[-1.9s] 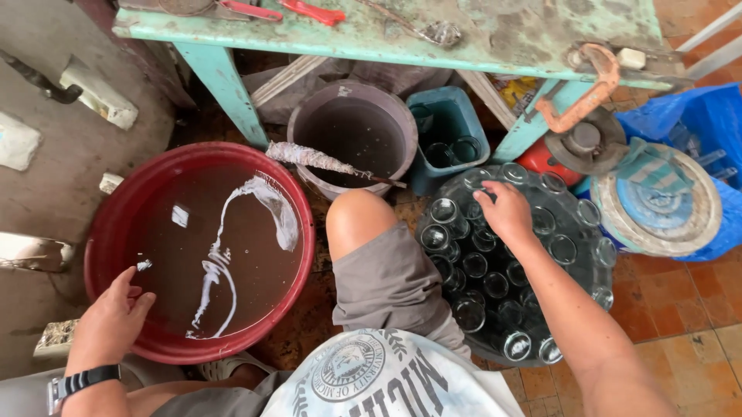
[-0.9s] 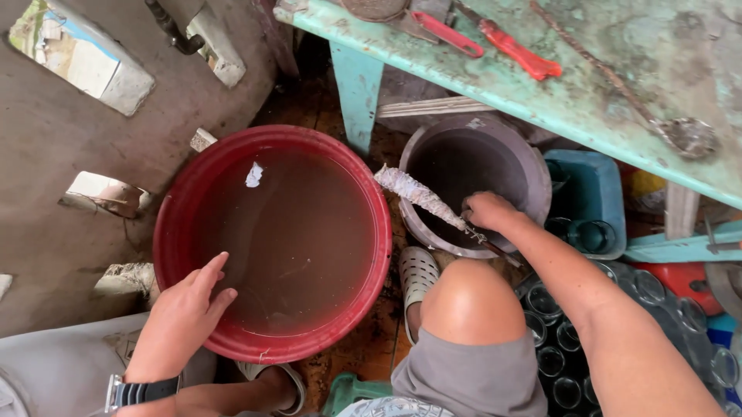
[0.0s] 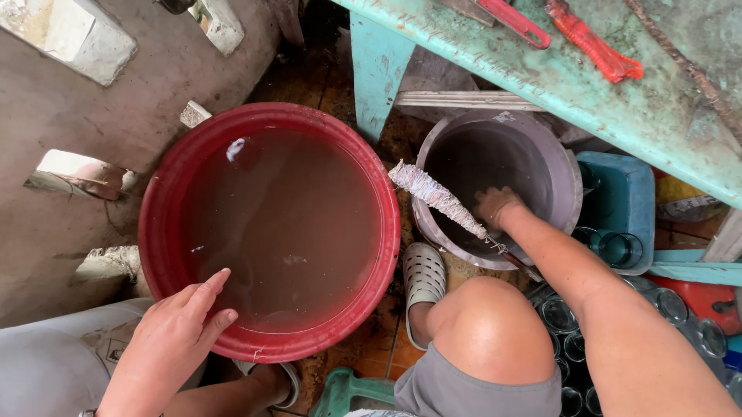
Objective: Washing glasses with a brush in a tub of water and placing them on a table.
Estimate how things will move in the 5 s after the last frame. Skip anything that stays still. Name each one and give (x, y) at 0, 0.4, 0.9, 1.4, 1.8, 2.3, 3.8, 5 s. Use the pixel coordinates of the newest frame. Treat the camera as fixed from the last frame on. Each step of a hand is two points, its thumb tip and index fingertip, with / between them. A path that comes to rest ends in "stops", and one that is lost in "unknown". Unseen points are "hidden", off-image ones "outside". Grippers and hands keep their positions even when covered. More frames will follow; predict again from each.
clear drinking glass: hidden hidden hidden (506, 199) (484, 181) (494, 162) (399, 164) (249, 303)
left hand: (228, 315)/(223, 271) (229, 315)/(224, 273) (233, 315)/(228, 275) (235, 320)/(231, 279) (233, 319)/(229, 278) (232, 320)/(228, 280) (229, 330)/(213, 282) (270, 303)/(209, 272)
right hand: (495, 233)/(479, 213) (495, 208)/(493, 210) (503, 199)/(498, 201) (509, 185)/(503, 185) (517, 188)/(511, 176) (509, 179)/(505, 171) (436, 150)/(435, 144) (279, 236)/(261, 220)

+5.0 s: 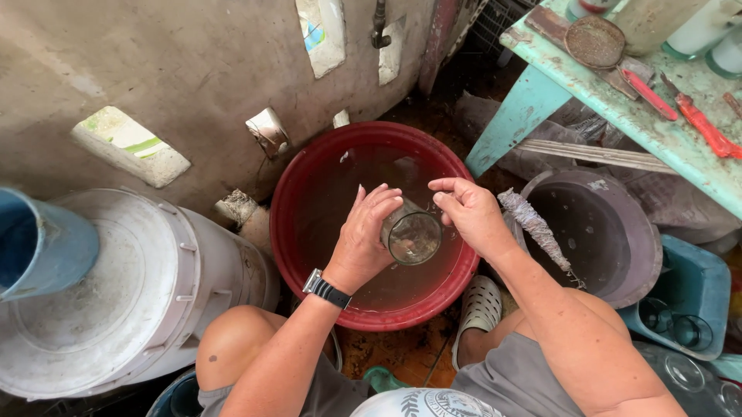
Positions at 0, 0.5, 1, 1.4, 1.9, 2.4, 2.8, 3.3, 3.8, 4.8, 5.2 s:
clear drinking glass: (410, 233) (387, 223) (373, 252) (371, 266) (375, 266) (403, 250) (372, 238) (375, 221) (367, 218) (378, 218) (381, 221)
small knife with orange-red wrapped handle: (700, 123) (700, 123) (700, 123) (700, 123) (700, 123) (700, 123) (700, 123) (700, 123) (700, 123) (686, 112) (604, 152)
left hand: (418, 242)/(401, 198) (400, 250)/(377, 211) (380, 278)/(361, 249) (376, 282)/(357, 262) (393, 261)/(358, 259) (399, 226)/(415, 246) (361, 211)/(385, 233) (363, 202)/(383, 216) (357, 199)/(371, 206) (364, 200)/(374, 206) (352, 197)/(383, 208)
right hand: (439, 198)/(429, 184) (425, 272)/(424, 256) (436, 280)/(437, 264) (440, 284)/(442, 269) (439, 263)/(442, 248) (419, 239)/(414, 229) (417, 232)/(427, 242) (463, 214)/(457, 188) (498, 225)/(495, 233) (691, 121)/(700, 120) unknown

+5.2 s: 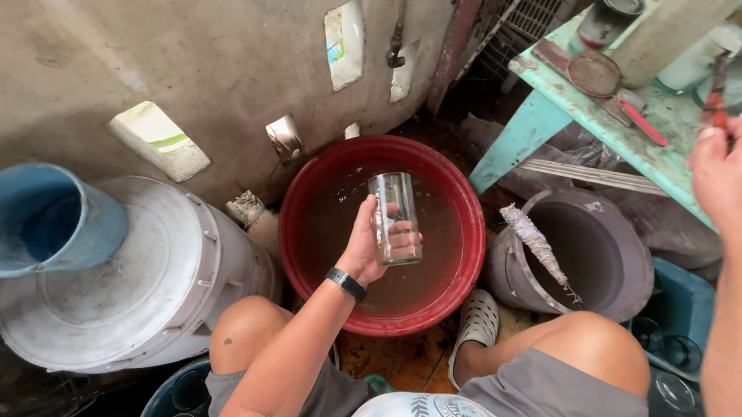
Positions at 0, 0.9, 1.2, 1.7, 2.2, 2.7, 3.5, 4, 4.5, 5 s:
clear drinking glass: (395, 219) (400, 222) (409, 231) (409, 233) (411, 233) (410, 235) (412, 235) (414, 237) stops
small knife with orange-red wrapped handle: (600, 167) (415, 243) hidden hidden hidden hidden (429, 223) (436, 216) (441, 210) (445, 204)
left hand: (371, 195)/(398, 208) (372, 197)/(411, 200) (389, 202)/(423, 208) (390, 203)/(422, 209) (390, 205)/(429, 213) (390, 207)/(429, 216) (401, 214)/(407, 208) (400, 215)/(407, 211) (404, 214)/(409, 208) (407, 215)/(411, 208)

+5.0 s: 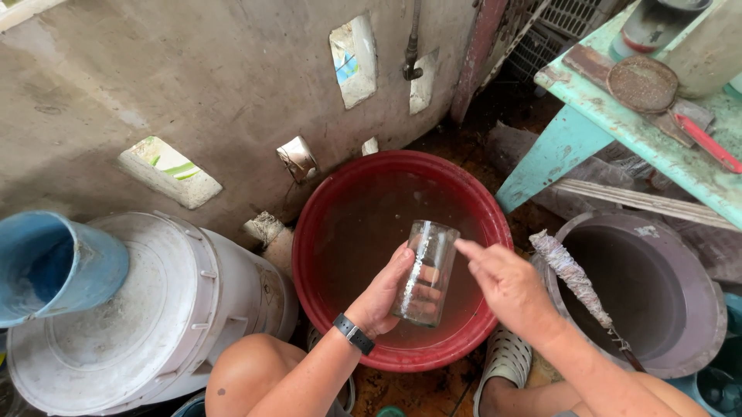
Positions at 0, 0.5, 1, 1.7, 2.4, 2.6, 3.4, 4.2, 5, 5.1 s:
small knife with orange-red wrapped handle: (454, 242) (456, 239) (455, 243) (457, 238) (431, 289) (441, 255) hidden (435, 278) (441, 267) (441, 265)
right hand: (472, 267)/(458, 261) (473, 266)/(457, 253) (472, 270)/(455, 253) (473, 265)/(457, 263) (456, 301)/(430, 281) (461, 279)/(438, 271) (463, 277)/(448, 282) (461, 281)/(446, 287) (470, 271)/(453, 266) (470, 273)/(448, 263)

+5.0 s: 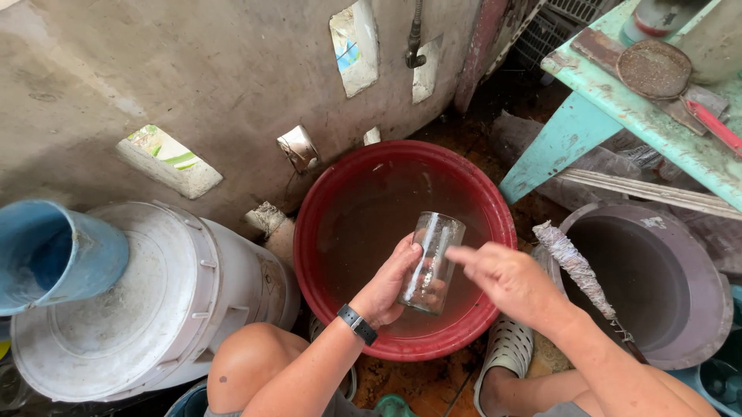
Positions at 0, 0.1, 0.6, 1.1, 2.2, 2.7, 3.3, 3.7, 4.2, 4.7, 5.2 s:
clear drinking glass: (432, 262) (432, 262) (432, 262) (430, 261) (423, 252) (421, 252) (421, 253) (421, 249) (426, 254) (430, 256) (432, 258)
small knife with orange-red wrapped handle: (442, 259) (443, 258) (446, 251) (454, 240) hidden (443, 249) (434, 271) (427, 286) (444, 255) (461, 223) (464, 222)
left hand: (421, 245)/(427, 231) (421, 245)/(426, 231) (419, 245)/(427, 234) (415, 243)/(425, 231) (413, 237)/(414, 226) (410, 236)/(410, 225) (410, 236)/(410, 225) (411, 235)/(408, 223) (410, 241)/(416, 226) (416, 247)/(423, 231) (419, 249)/(427, 233)
right hand: (472, 263)/(455, 258) (472, 265)/(450, 255) (471, 265)/(451, 254) (474, 258)/(456, 244) (461, 277)/(438, 270) (463, 269)/(445, 261) (462, 271)/(442, 261) (453, 286)/(429, 279) (470, 259)/(452, 246) (476, 245)/(461, 238) (480, 243)/(464, 233)

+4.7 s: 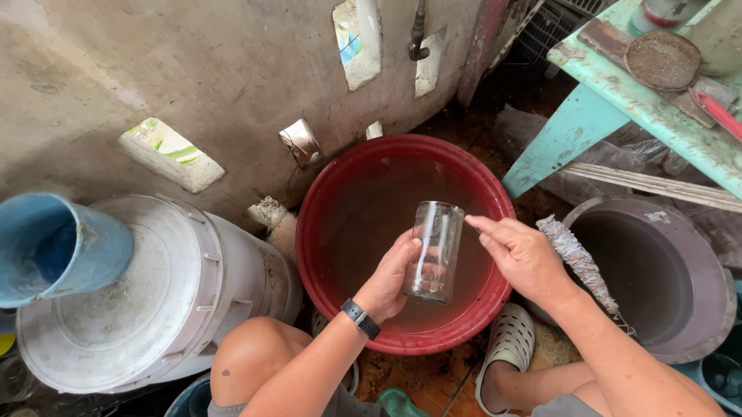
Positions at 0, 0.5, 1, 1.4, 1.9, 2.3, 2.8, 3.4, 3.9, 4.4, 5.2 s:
small knife with orange-red wrapped handle: (465, 218) (468, 217) (464, 222) (461, 226) (465, 225) (459, 233) (451, 242) (463, 224) (443, 253) (469, 219) hidden
right hand: (480, 241)/(464, 233) (484, 238)/(468, 228) (476, 256)/(456, 245) (482, 249)/(464, 235) (481, 244)/(464, 231) (478, 256)/(460, 249) (474, 251)/(462, 254) (480, 250)/(467, 247) (473, 259)/(453, 253) (482, 238)/(475, 246) (478, 253)/(461, 242)

